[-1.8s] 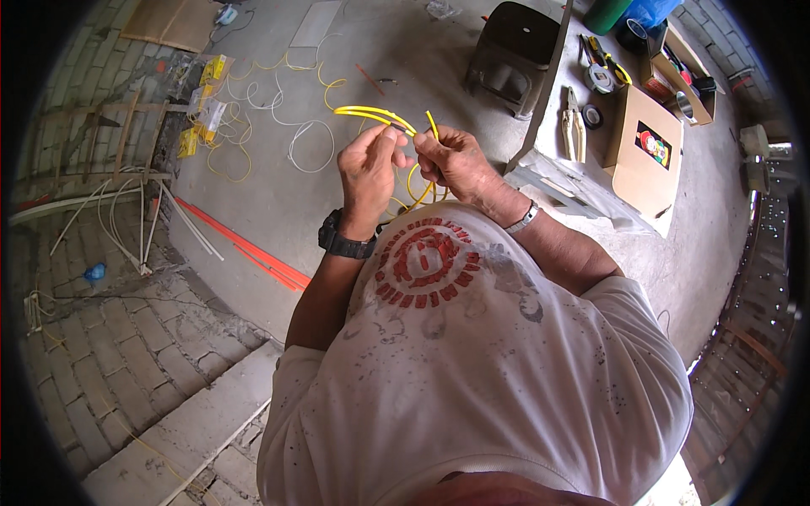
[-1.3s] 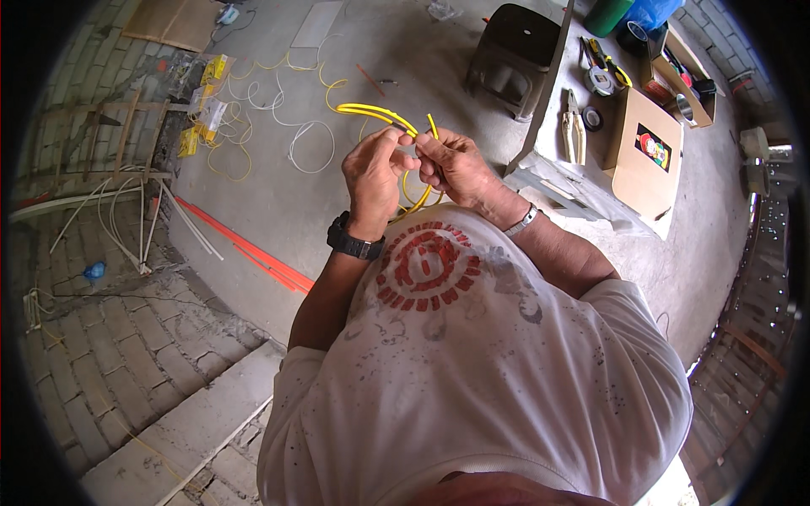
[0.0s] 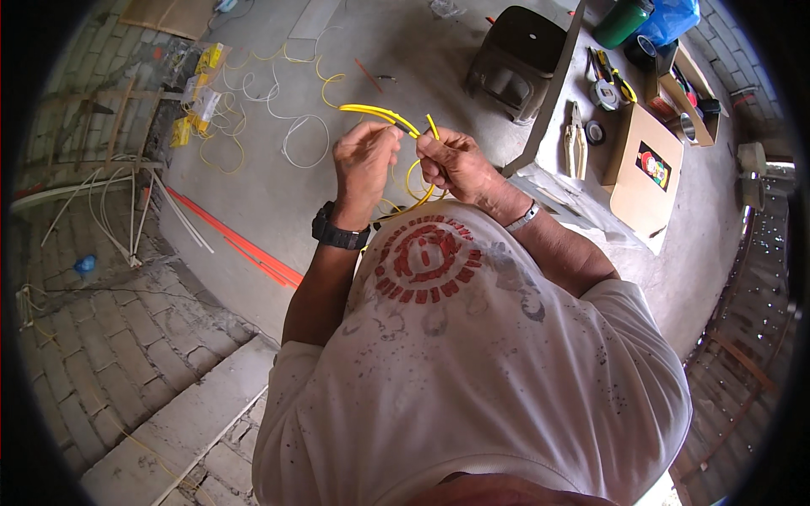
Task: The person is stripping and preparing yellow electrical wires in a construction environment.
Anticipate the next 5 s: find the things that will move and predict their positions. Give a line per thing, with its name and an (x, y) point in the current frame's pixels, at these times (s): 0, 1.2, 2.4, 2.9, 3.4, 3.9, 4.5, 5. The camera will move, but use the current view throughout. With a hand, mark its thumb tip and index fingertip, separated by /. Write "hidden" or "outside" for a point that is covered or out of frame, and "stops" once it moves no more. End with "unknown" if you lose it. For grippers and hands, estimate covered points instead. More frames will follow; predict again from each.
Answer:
yellow electrical wire: (401, 126) (407, 114) (419, 110) (423, 129) (442, 113) (428, 121) (443, 112) (461, 125)
left hand: (394, 131)/(398, 134) (396, 118)/(400, 116) (392, 91)/(392, 92) (427, 78)/(419, 96) (435, 71)/(443, 93) (422, 81)/(427, 97) (428, 77)/(435, 87) (454, 114)/(454, 108)
right hand: (420, 139)/(424, 155) (431, 112)/(421, 135) (437, 107)/(434, 123) (421, 126)/(429, 151) (446, 115)/(444, 140) (463, 112)/(452, 126) (455, 125)/(459, 130) (483, 126)/(467, 147)

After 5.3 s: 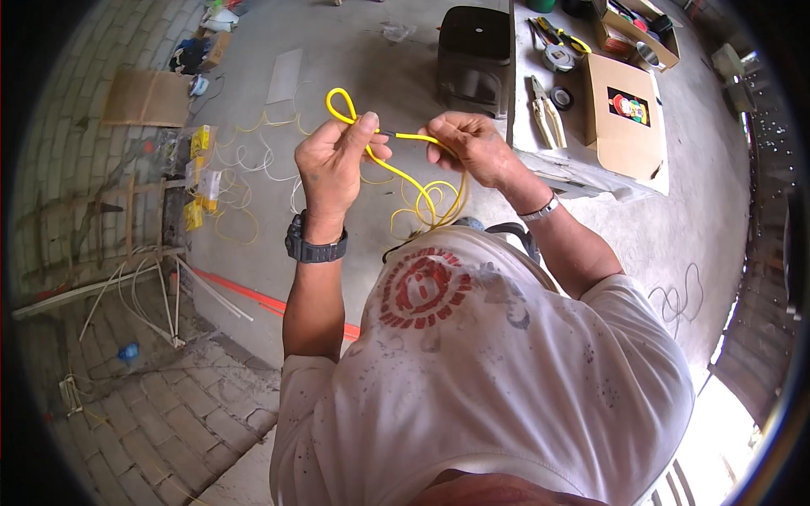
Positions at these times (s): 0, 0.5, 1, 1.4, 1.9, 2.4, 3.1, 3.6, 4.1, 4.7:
yellow electrical wire: (389, 133) (388, 132) (388, 141) (387, 145) (388, 147) (388, 154) (390, 150) (389, 151) (387, 146) (386, 157)
left hand: (372, 118)/(376, 125) (371, 110)/(375, 123) (379, 117)/(376, 137) (380, 119)/(373, 142) (373, 126)/(378, 138) (383, 164)/(382, 156) (388, 156)/(387, 152) (382, 155)/(381, 155) (384, 157)/(387, 151) (382, 163)/(383, 163)
right hand: (429, 122)/(422, 142) (404, 136)/(400, 147) (401, 144)/(399, 157) (397, 144)/(397, 153) (403, 152)/(399, 166) (402, 149)/(399, 166) (400, 150)/(399, 165) (399, 149)/(398, 165) (401, 145)/(397, 165) (396, 155)/(394, 174)

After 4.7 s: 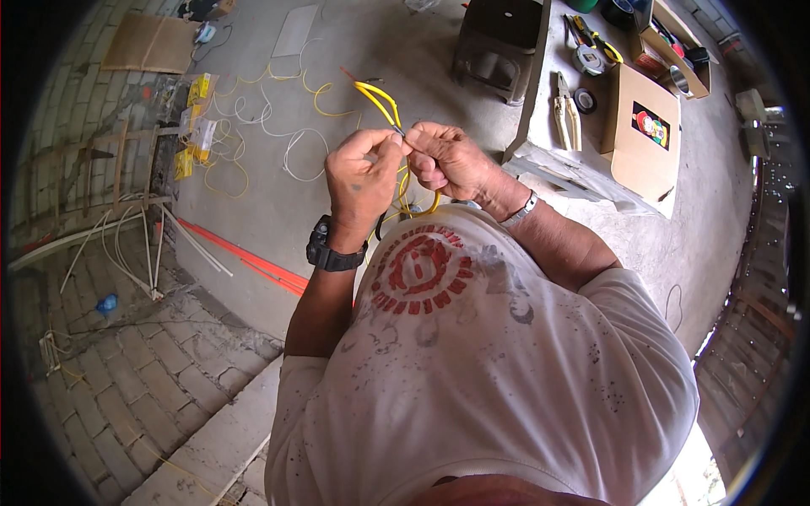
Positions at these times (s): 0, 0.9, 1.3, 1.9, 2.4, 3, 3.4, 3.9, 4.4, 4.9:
yellow electrical wire: (400, 132) (404, 139) (395, 145) (386, 150) (383, 150) (375, 149) (369, 151) (371, 157) (379, 155) (370, 132)
left hand: (396, 138)/(396, 138) (397, 141)/(401, 138) (387, 149)/(387, 154) (378, 154)/(379, 157) (374, 157)/(379, 158) (370, 157)/(371, 164) (363, 161)/(369, 166) (347, 176)/(342, 157) (351, 149)/(360, 135) (355, 118)/(356, 132)
right hand: (412, 132)/(406, 151) (418, 138)/(413, 157) (404, 152)/(411, 163) (400, 145)/(399, 163) (400, 140)/(398, 160) (385, 153)/(389, 158) (380, 155)/(388, 160) (383, 157)/(384, 170) (394, 149)/(389, 170) (386, 136)/(383, 125)

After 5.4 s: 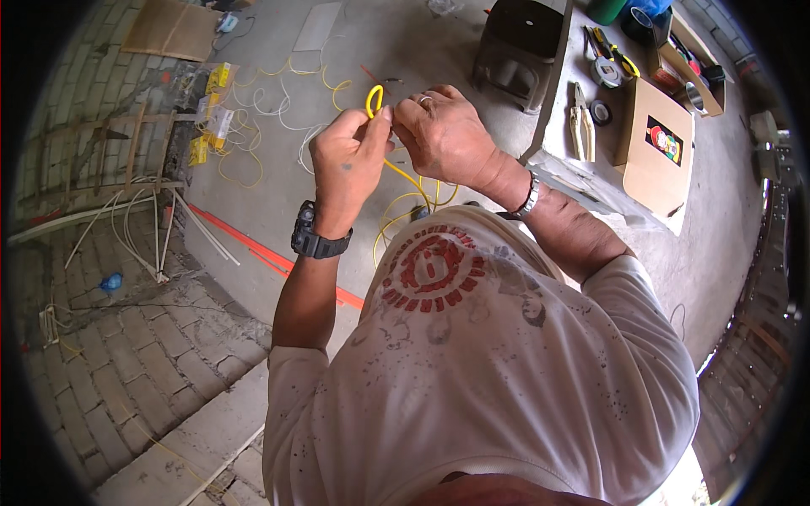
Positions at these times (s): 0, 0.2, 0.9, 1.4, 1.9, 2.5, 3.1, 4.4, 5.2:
yellow electrical wire: (391, 132) (394, 134) (395, 149) (396, 139) (387, 144) (391, 140) (395, 138) (382, 147) (382, 162)
left hand: (387, 112)/(382, 131) (390, 113)/(389, 125) (382, 115)/(388, 133) (394, 114)/(389, 134) (383, 118)/(382, 142) (367, 111)/(386, 111) (387, 139)/(390, 138) (373, 152)/(379, 152) (380, 165)/(386, 152)
right hand: (404, 130)/(408, 125) (413, 131)/(415, 125) (400, 141)/(403, 148) (412, 144)/(413, 136) (398, 160)/(394, 144) (401, 145)/(404, 163) (404, 142)/(406, 154) (407, 151)/(400, 161) (404, 170)/(400, 178)

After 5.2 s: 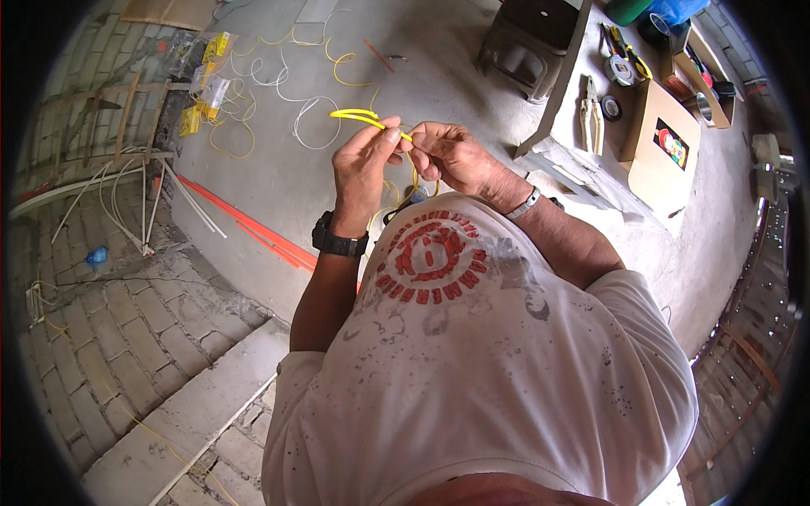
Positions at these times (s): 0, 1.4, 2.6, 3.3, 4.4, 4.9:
yellow electrical wire: (394, 130) (490, 136) (477, 127) (475, 139) (468, 137) (464, 133)
left hand: (391, 133)/(397, 121) (480, 147)/(488, 143) (477, 145)/(482, 132) (473, 156)/(474, 133) (462, 153)/(466, 132) (455, 145)/(465, 125)
right hand: (416, 140)/(411, 149) (517, 91)/(499, 116) (509, 125)/(494, 136) (483, 148)/(478, 151) (474, 137)/(468, 147) (470, 130)/(465, 145)

